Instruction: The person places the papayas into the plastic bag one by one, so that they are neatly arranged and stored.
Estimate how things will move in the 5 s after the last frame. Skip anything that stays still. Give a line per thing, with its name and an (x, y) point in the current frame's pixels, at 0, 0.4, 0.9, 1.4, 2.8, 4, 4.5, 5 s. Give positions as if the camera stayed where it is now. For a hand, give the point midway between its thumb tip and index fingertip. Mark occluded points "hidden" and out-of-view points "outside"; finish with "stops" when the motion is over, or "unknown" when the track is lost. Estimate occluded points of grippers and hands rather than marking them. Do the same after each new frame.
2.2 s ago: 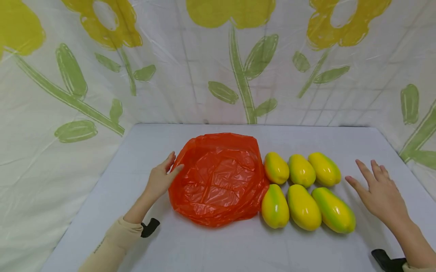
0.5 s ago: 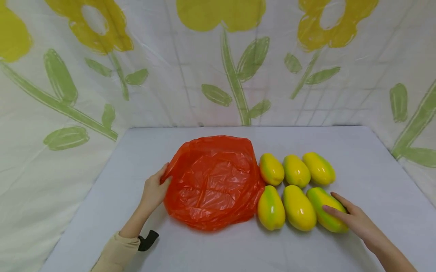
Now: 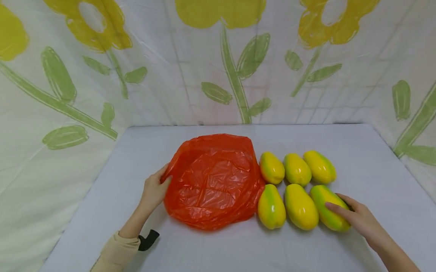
yellow-green papaya: (332, 205) (334, 202) (328, 192) (312, 184) (256, 180) (204, 170) (197, 165) (197, 163)

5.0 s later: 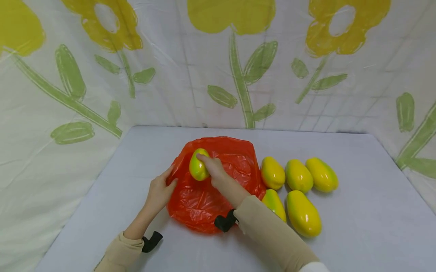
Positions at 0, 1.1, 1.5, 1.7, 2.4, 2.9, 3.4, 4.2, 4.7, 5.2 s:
right hand: (200, 157) (199, 154) (200, 154) (201, 154) (206, 155) (208, 158) (208, 167) (225, 179) (245, 187) (267, 188)

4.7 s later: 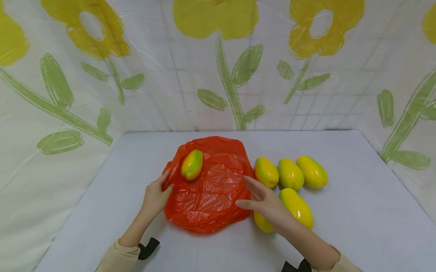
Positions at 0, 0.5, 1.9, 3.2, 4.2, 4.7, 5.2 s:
right hand: (238, 187) (259, 187) (292, 195) (291, 200) (294, 199) (296, 195) (298, 191)

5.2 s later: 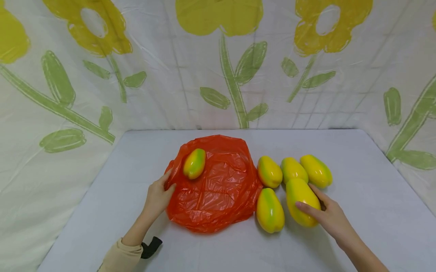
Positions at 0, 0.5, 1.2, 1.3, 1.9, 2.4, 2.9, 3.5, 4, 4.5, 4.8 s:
yellow-green papaya: (303, 202) (296, 198) (287, 194) (286, 193) (282, 191) (271, 189) (258, 187) (252, 185) (249, 183) (241, 178) (233, 169)
right hand: (302, 191) (295, 187) (286, 183) (285, 183) (280, 181) (269, 179) (255, 177) (248, 175) (246, 174) (238, 167) (230, 160)

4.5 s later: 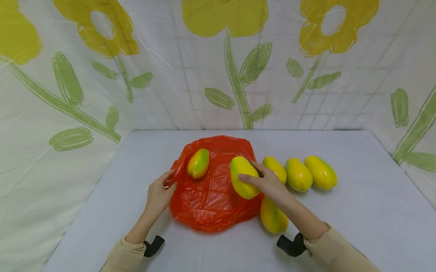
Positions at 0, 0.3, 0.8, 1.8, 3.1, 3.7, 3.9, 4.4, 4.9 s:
yellow-green papaya: (245, 178) (237, 169) (226, 162) (218, 152) (216, 160) stops
right hand: (242, 167) (234, 160) (222, 153) (217, 145) (214, 153) stops

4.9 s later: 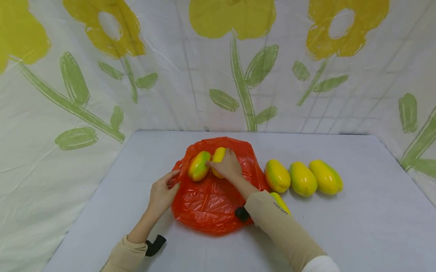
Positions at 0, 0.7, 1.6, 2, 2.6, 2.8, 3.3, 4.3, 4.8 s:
yellow-green papaya: (279, 207) (279, 207) (279, 207) (279, 207) (279, 207) (279, 207) (279, 207) (279, 216) (281, 217)
right hand: (215, 155) (222, 149) (239, 155) (245, 167) (260, 179) (268, 183) (275, 193) (270, 200) (271, 202)

